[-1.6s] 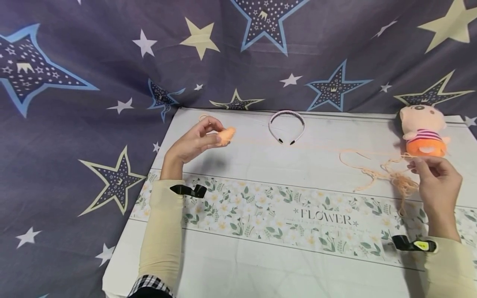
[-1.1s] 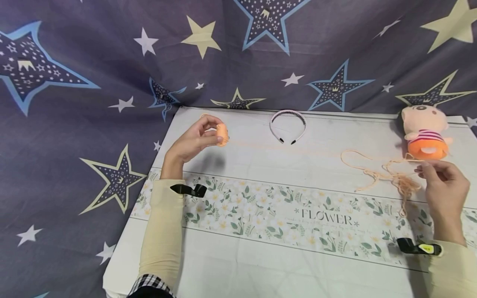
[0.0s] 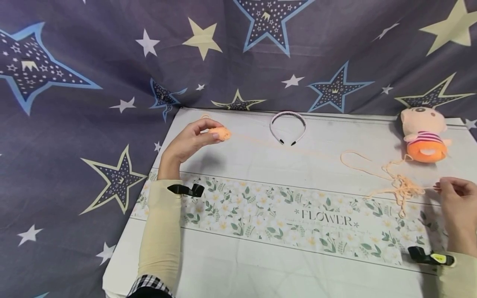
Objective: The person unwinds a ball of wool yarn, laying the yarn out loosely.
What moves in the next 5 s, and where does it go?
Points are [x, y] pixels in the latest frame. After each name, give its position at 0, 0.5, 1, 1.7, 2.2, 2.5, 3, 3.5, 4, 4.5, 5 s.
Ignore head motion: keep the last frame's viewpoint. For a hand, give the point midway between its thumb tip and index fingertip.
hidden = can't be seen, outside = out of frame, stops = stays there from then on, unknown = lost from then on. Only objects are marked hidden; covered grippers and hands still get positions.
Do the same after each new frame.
orange yarn ball: [221, 133] [226, 134] [233, 135] [242, 139] [242, 140] [238, 138] [233, 138] [230, 137] [228, 136] [224, 134] [224, 132]
left hand: [217, 132] [218, 131] [225, 133] [232, 137] [232, 138] [228, 137] [224, 136] [221, 136] [219, 135] [215, 132] [215, 131]
right hand: [438, 181] [427, 178] [370, 149] [269, 145] [261, 145] [282, 144] [327, 145] [376, 151] [419, 160] [444, 171] [435, 178]

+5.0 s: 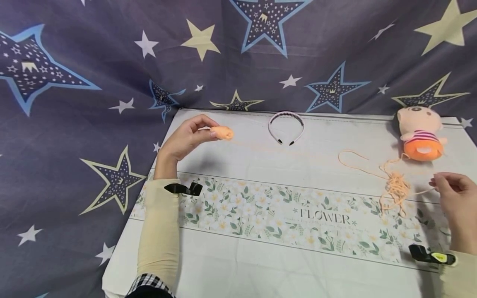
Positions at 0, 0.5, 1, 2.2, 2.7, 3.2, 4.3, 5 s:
orange yarn ball: [222, 132] [226, 133] [229, 133] [236, 134] stops
left hand: [213, 131] [217, 131] [220, 131] [226, 132] stops
right hand: [431, 176] [413, 176] [406, 176] [302, 136] [259, 148] [247, 153] [312, 135] [351, 139]

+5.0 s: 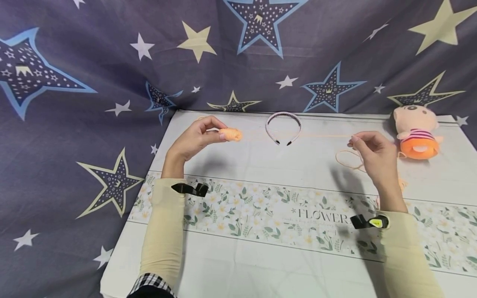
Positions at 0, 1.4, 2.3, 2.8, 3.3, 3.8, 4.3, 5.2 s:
orange yarn ball: [231, 134] [222, 129] [213, 124] [220, 127] [227, 128] [229, 129] [241, 131] [239, 133]
left hand: [221, 134] [212, 129] [204, 125] [209, 126] [216, 127] [219, 128] [230, 130] [228, 131]
right hand: [347, 138] [422, 155] [440, 171] [415, 173] [405, 165] [372, 146] [285, 141] [273, 136]

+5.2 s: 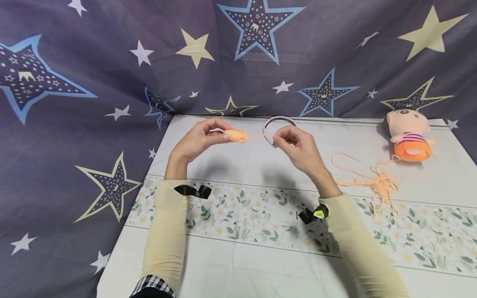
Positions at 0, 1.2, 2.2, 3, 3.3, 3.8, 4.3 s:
orange yarn ball: [236, 136] [226, 133] [222, 131] [220, 130] [220, 134] [215, 139] [229, 141]
left hand: [226, 134] [216, 132] [211, 130] [209, 129] [209, 130] [206, 133] [218, 134]
right hand: [270, 139] [353, 144] [408, 162] [419, 171] [423, 173] [417, 175] [397, 176]

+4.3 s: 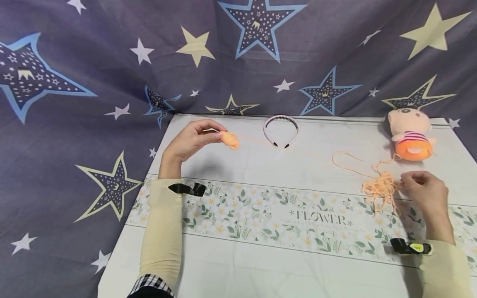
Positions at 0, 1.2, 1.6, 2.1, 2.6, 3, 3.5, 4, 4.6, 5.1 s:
orange yarn ball: [230, 140] [241, 143] [242, 146] [236, 142] [238, 135] [242, 139] [245, 144] [230, 131] [219, 124] [215, 125]
left hand: [219, 133] [229, 136] [231, 138] [226, 133] [225, 128] [229, 133] [236, 141] [226, 128] [215, 121] [211, 122]
right hand: [399, 175] [268, 141] [246, 146] [254, 143] [251, 153] [251, 149] [252, 147] [262, 147] [295, 139] [337, 137]

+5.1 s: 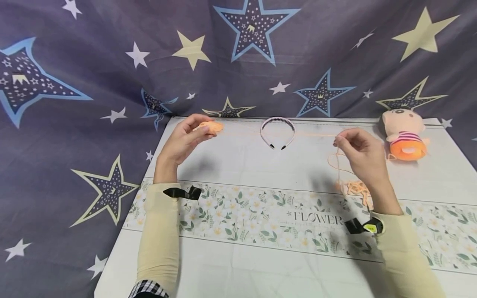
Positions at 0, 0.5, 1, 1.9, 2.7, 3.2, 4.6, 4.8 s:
orange yarn ball: [212, 127] [210, 127] [202, 125] [206, 125] [226, 129] [236, 133] [222, 131] [217, 130]
left hand: [207, 125] [203, 124] [194, 122] [196, 122] [216, 129] [225, 133] [212, 131] [207, 131]
right hand: [332, 138] [370, 142] [414, 152] [424, 178] [372, 147] [282, 135] [320, 138] [340, 141]

